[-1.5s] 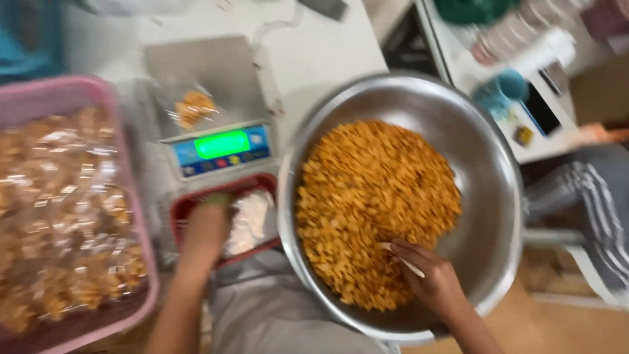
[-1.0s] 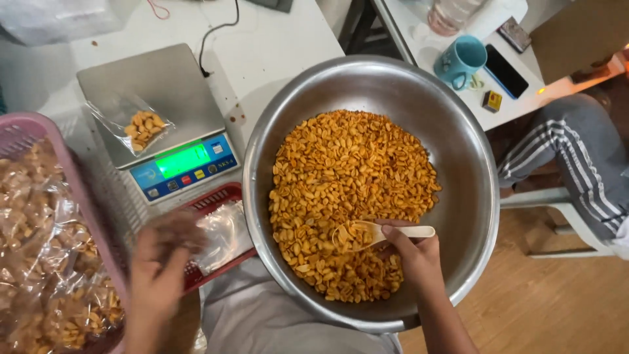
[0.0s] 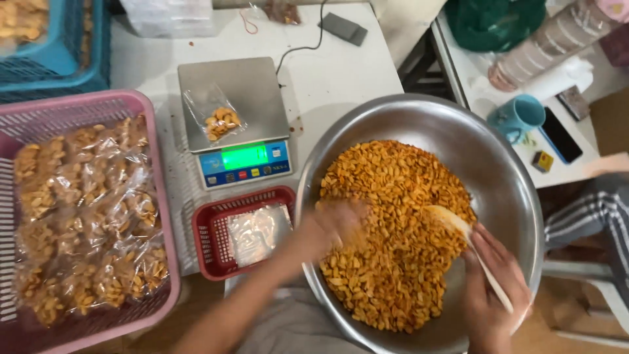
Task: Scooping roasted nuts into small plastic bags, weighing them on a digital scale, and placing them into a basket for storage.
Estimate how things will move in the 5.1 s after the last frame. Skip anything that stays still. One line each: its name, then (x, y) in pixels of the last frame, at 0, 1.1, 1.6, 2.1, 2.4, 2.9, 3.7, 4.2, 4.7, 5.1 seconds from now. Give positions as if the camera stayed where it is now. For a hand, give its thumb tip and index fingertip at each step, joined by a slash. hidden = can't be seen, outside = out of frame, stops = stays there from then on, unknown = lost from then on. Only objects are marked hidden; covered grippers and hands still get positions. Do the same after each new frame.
cream plastic spoon: (470, 239) (451, 260) (475, 264) (499, 264) (478, 262) (434, 287) (418, 260) (415, 272) (500, 269) (508, 265)
small clear bag of nuts: (220, 120) (351, 265) (279, 151) (226, 123) (226, 123) (226, 123) (226, 123) (226, 123) (219, 113) (190, 118)
small clear bag of nuts: (349, 224) (216, 123) (216, 123) (112, 88) (130, 128) stops
small clear bag of nuts: hidden hidden hidden hidden hidden hidden (336, 272) (355, 245) (226, 122) (226, 121)
left hand: (337, 226)/(360, 230) (354, 287)/(370, 236) (269, 145)/(265, 146) (97, 71)/(88, 62) (160, 115)/(131, 100) (269, 234)/(257, 213) (340, 276)/(346, 279) (372, 266)/(380, 226) (200, 88)/(196, 97) (65, 95)/(57, 90)
right hand: (470, 248)/(473, 235) (460, 260)/(453, 242) (481, 269)/(483, 255) (506, 270)/(504, 252) (489, 263)/(487, 248) (431, 290)/(426, 268) (428, 257)/(418, 252) (418, 296)/(414, 283) (510, 285)/(510, 270) (514, 270)/(520, 254)

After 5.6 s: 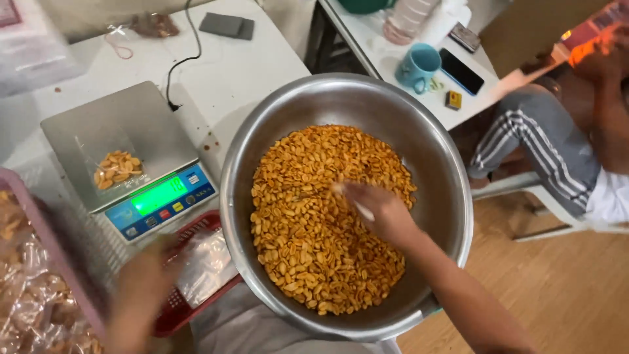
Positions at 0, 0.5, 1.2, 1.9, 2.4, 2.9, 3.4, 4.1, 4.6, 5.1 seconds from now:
cream plastic spoon: (356, 205) (352, 258) (331, 259) (408, 233) (339, 231) (352, 243) (346, 248) (369, 234) (385, 234) (338, 238)
small clear bag of nuts: (117, 167) (117, 167) (117, 167) (125, 162) (133, 170) (298, 270) (136, 148) (116, 161) (116, 161) (60, 120)
small clear bag of nuts: hidden (163, 260) (291, 282) (133, 171) (121, 171) (97, 171) (112, 143) (255, 286) (229, 197) (120, 160)
left hand: (188, 253)/(180, 241) (164, 266)/(154, 263) (297, 282)/(300, 248) (93, 147)/(86, 161) (100, 183)/(102, 186) (311, 293)/(316, 247) (94, 133)/(92, 146) (284, 296)/(287, 242) (223, 186)/(234, 189) (14, 113)/outside
right hand: (355, 202)/(341, 188) (357, 252)/(350, 249) (337, 263)/(328, 256) (411, 237)/(412, 224) (343, 230)/(336, 222) (353, 247)/(350, 232) (348, 245)/(342, 238) (376, 233)/(369, 219) (391, 236)/(391, 224) (343, 243)/(334, 227)

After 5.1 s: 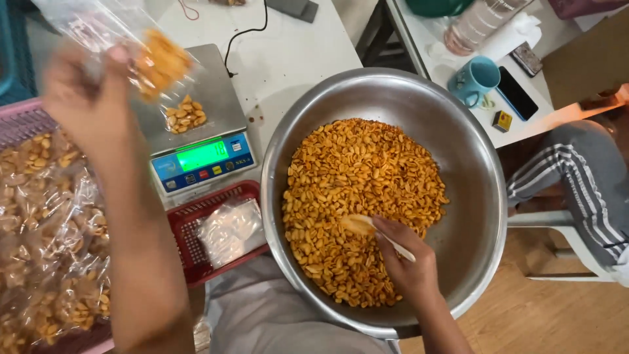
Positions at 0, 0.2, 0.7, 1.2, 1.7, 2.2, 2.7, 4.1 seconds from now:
cream plastic spoon: (375, 232) (365, 237) (399, 245) (370, 248) (388, 238) (415, 239) (462, 228) (375, 235)
small clear bag of nuts: (157, 62) (249, 173) (323, 255) (187, 108) (174, 120) (174, 120) (81, 83) hidden
small clear bag of nuts: (185, 114) (185, 114) (185, 114) (167, 97) (257, 183) (323, 264) (176, 116) (176, 116)
left hand: (119, 48)/(93, 41) (216, 167)/(226, 165) (334, 275)/(341, 239) (156, 91)/(141, 95) (237, 184)/(247, 178) (318, 230)/(331, 231) (57, 80)/(21, 78) (209, 223)/(204, 212)
right hand: (379, 238)/(374, 220) (371, 235)/(365, 225) (404, 248)/(402, 233) (378, 247)/(375, 239) (396, 238)/(390, 225) (420, 249)/(421, 231) (474, 240)/(471, 220) (380, 230)/(373, 229)

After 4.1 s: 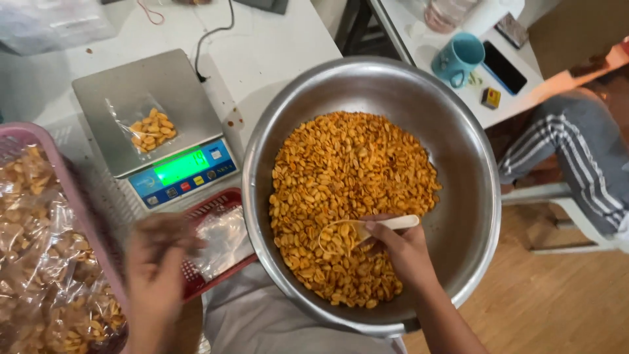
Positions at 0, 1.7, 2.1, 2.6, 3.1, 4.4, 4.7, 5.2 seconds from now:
cream plastic spoon: (366, 230) (444, 188) (361, 152) (371, 242) (369, 220) (442, 215) (464, 229) (461, 227)
small clear bag of nuts: (151, 129) outside hidden hidden hidden hidden hidden hidden
small clear bag of nuts: (187, 241) (137, 131) (137, 131) (137, 131) (137, 131) (158, 126) (314, 238) (332, 244)
small clear bag of nuts: hidden hidden hidden (195, 226) (285, 262) hidden (116, 132) (116, 132)
left hand: (191, 235)/(184, 225) outside (193, 227)/(186, 222) (190, 233)/(182, 233) (290, 268)/(296, 267) (113, 123)/(125, 117) (311, 225)/(317, 191) (334, 222)/(341, 218)
right hand: (370, 225)/(363, 223) (436, 190)/(432, 180) (361, 154)/(354, 139) (371, 239)/(364, 234) (377, 216)/(367, 210) (448, 226)/(450, 207) (464, 237)/(474, 224) (467, 236)/(476, 219)

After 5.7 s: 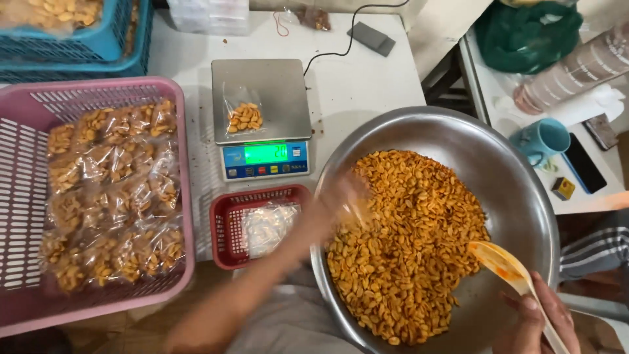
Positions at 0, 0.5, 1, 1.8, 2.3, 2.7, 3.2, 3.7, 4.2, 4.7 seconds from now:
cream plastic spoon: (523, 285) (516, 277) (510, 275) (504, 286) (491, 267) (483, 256) (480, 255) (485, 258) (494, 263) (518, 284)
small red basket of empty bags: (260, 226) (260, 226) (260, 226) (260, 226) (260, 226) (260, 226) (270, 253) (271, 269) stops
small clear bag of nuts: (354, 205) (269, 185) stops
small clear bag of nuts: (244, 116) (244, 116) (257, 80) (393, 266) (259, 107) (254, 109) stops
left hand: (336, 195)/(326, 199) (203, 62)/(199, 41) (242, 63)/(239, 61) (394, 234)/(404, 239) (257, 80)/(256, 87) (281, 173)/(279, 170) (275, 225)/(285, 215) (303, 219)/(311, 209) (320, 187)/(317, 189) (282, 199)/(293, 202)
right hand: (530, 298)/(535, 279) (528, 292)/(527, 271) (518, 289)/(520, 270) (511, 297)/(517, 281) unknown

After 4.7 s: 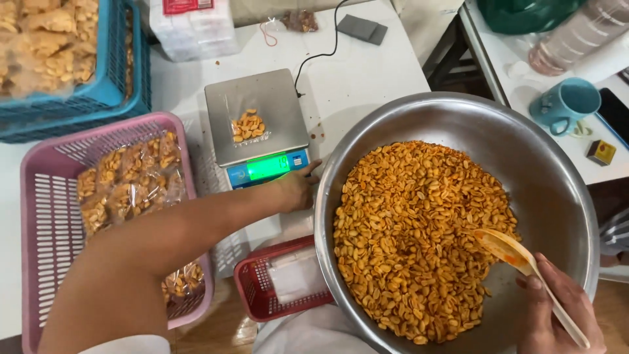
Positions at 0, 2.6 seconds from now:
left hand: (290, 206)/(301, 207) (125, 141)/(113, 138)

